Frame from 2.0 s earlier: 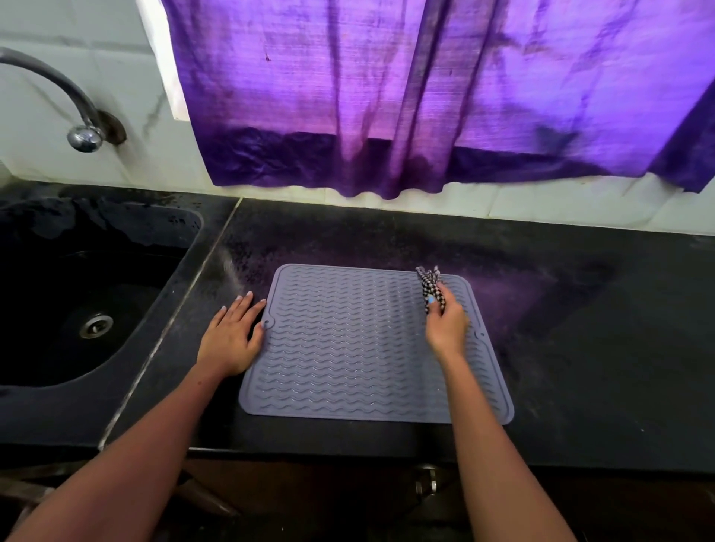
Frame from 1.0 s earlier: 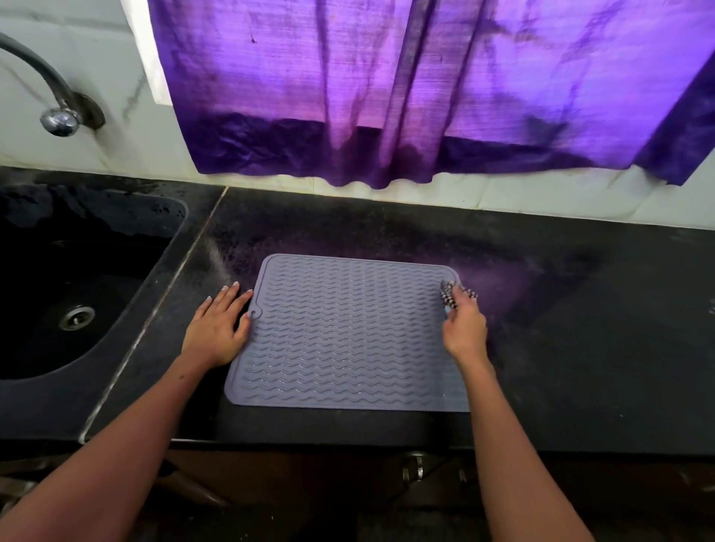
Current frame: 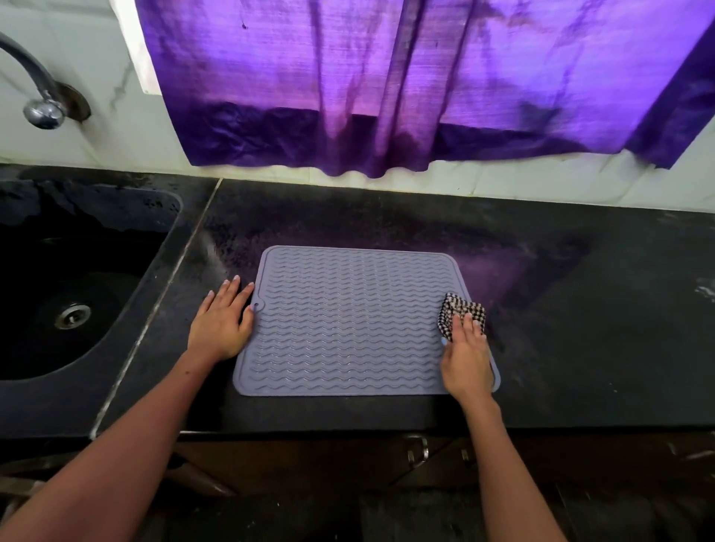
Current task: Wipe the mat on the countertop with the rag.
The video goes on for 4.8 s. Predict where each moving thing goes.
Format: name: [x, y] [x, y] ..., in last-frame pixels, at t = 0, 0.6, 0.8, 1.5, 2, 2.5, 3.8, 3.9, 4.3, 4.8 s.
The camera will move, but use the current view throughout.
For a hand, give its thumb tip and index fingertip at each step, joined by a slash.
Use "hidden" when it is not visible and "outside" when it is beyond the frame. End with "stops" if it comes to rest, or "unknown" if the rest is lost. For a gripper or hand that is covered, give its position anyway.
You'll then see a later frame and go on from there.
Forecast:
black and white checkered rag: [461, 316] [473, 323] [466, 341] [416, 338] [408, 340] [352, 344] [261, 348] [252, 354] [255, 354] [280, 354]
left hand: [251, 306]/[247, 283] [249, 306]/[247, 283] [249, 308]/[246, 285] [250, 313]/[246, 289] [248, 317]/[245, 292] [246, 326]/[244, 300] [234, 349]/[240, 317] [233, 350]/[239, 319] [232, 352]/[239, 319] [228, 357]/[239, 320]
right hand: [449, 342]/[462, 312] [477, 339]/[484, 313] [452, 365]/[474, 332] [409, 352]/[426, 321] [394, 362]/[410, 326] [334, 363]/[353, 330] [271, 356]/[267, 329] [255, 374]/[253, 342] [263, 381]/[250, 345] [306, 388]/[280, 355]

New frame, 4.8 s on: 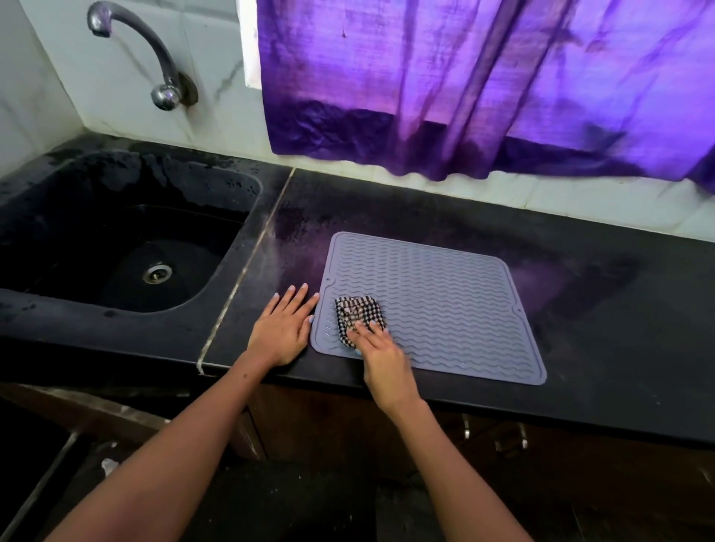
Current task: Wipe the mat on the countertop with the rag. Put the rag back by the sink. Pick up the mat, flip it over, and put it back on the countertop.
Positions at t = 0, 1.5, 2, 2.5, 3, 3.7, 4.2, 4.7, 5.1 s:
black and white checkered rag: [360, 318] [92, 180] [90, 130] [82, 136] [81, 132] [90, 145] stops
left hand: [311, 317]/[315, 290] [101, 198]/[90, 176] [85, 137]/[71, 125] [75, 143]/[56, 140] [91, 148]/[77, 134] [107, 133]/[93, 120] [250, 177]/[237, 167] [343, 256]/[321, 260] [347, 275]/[322, 275]
right hand: [370, 354]/[351, 323] [110, 188]/[96, 178] [103, 134]/[97, 127] [100, 149]/[98, 141] [95, 153]/[86, 137] [129, 127]/[129, 118] [308, 165]/[315, 157] [493, 269]/[501, 268] [505, 298]/[529, 305]

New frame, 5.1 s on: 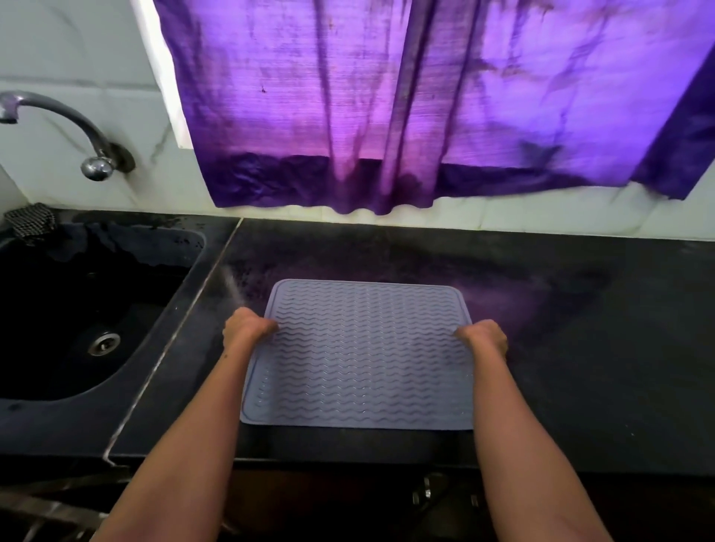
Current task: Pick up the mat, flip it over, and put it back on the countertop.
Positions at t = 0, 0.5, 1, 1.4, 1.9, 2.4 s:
gray silicone drying mat: [368, 350] [367, 350] [326, 308] [276, 284] [244, 280] [250, 301]
left hand: [282, 329]/[257, 332] [270, 308]/[266, 315] [206, 293]/[207, 300] [187, 305]/[192, 311] [198, 311]/[193, 310] [207, 327]/[204, 335]
right hand: [453, 333]/[482, 337] [466, 292]/[464, 290] [387, 224]/[385, 214] [302, 196]/[294, 190] [250, 199]/[248, 197] [259, 223]/[258, 222]

